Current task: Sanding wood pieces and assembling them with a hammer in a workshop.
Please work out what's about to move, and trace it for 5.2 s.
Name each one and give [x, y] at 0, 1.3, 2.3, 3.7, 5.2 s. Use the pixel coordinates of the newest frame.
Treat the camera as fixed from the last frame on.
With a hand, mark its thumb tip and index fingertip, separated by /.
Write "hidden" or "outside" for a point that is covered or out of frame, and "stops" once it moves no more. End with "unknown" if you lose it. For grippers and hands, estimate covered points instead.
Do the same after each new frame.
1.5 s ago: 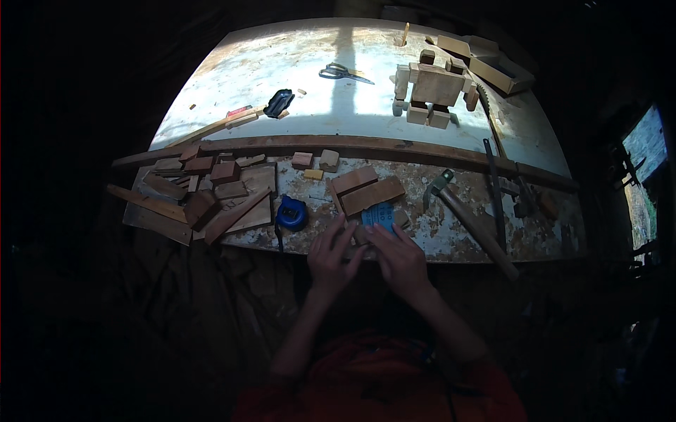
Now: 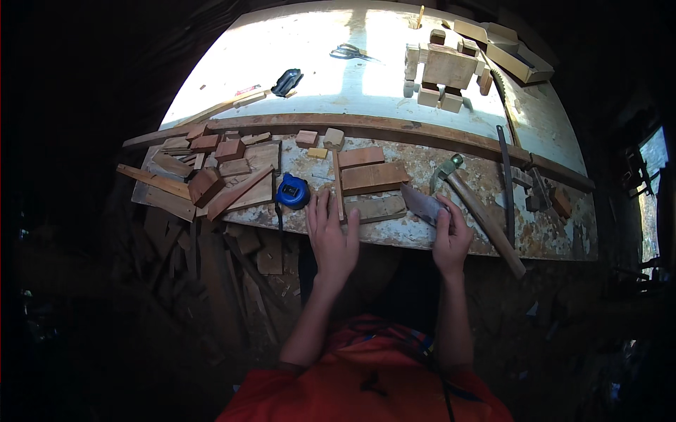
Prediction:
blue-backed sandpaper piece: [421, 205] [414, 207] [434, 197] [432, 138] [440, 141]
E-shaped wooden block assembly: [370, 181] [366, 181] [385, 166] [411, 172] [415, 173]
left hand: [351, 213]/[335, 197] [335, 178]/[320, 183] [376, 172]/[354, 130] [412, 196]/[397, 166] [413, 198]/[399, 168]
right hand: [440, 212]/[437, 198] [439, 210]/[435, 197] [451, 208]/[448, 196] [440, 159]/[433, 143] [442, 164]/[435, 150]

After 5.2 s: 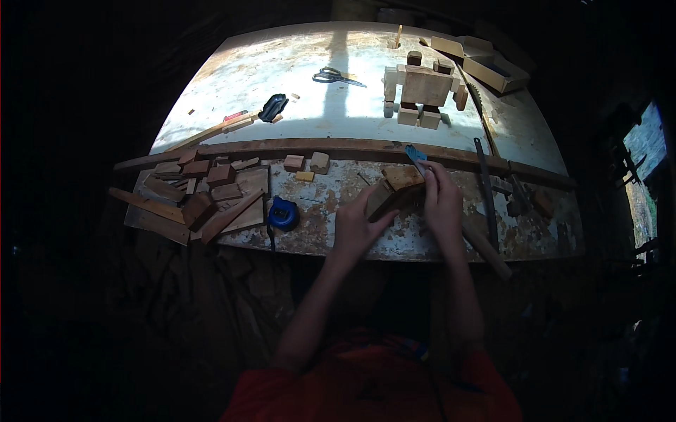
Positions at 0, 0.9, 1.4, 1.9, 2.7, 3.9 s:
blue-backed sandpaper piece: [417, 159] [405, 157] [413, 162] [397, 167] [440, 198] [465, 191]
E-shaped wooden block assembly: [396, 191] [393, 193] [394, 199] [392, 201] [390, 197] [373, 214]
left hand: [395, 215]/[380, 187] [395, 214]/[377, 187] [390, 221]/[372, 194] [393, 220]/[378, 193] [388, 222]/[369, 198] [362, 249]/[369, 226]
right hand: [420, 181]/[413, 168] [417, 181]/[414, 168] [422, 188]/[417, 174] [417, 196]/[411, 178] [455, 210]/[452, 197] [511, 274]/[508, 280]

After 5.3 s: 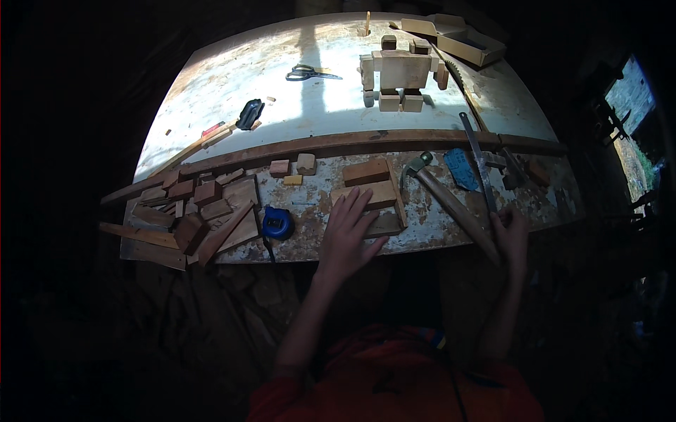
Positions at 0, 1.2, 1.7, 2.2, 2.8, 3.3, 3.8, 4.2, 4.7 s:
dark hacksaw blade: [481, 166] [391, 221] [388, 228] [396, 218] [385, 221] [382, 222] [388, 242] [385, 248] [380, 232]
left hand: [384, 238]/[377, 214] [377, 243]/[361, 225] [375, 253]/[360, 239] [373, 254]/[358, 242] [378, 254]/[366, 238] stops
right hand: [496, 214]/[502, 218] [405, 281]/[401, 274] [401, 286]/[399, 279] [405, 276]/[399, 270] [398, 276]/[395, 271] [398, 277]/[396, 270] [399, 284]/[395, 279] [397, 286]/[392, 280] [394, 281]/[389, 274]

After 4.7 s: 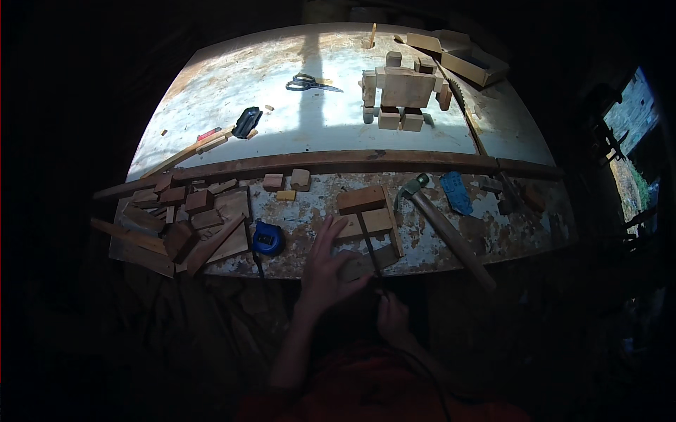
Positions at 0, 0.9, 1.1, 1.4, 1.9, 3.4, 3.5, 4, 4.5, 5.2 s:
dark hacksaw blade: [371, 251] [383, 260] [381, 244] [370, 247] [380, 267] [376, 260] [378, 268] [373, 253] [370, 268] [364, 249]

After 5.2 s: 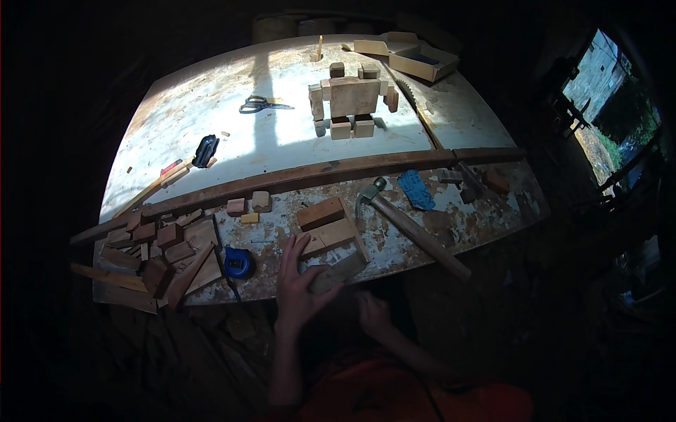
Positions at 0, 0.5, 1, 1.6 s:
dark hacksaw blade: [337, 260] [346, 270] [340, 265] [318, 248]

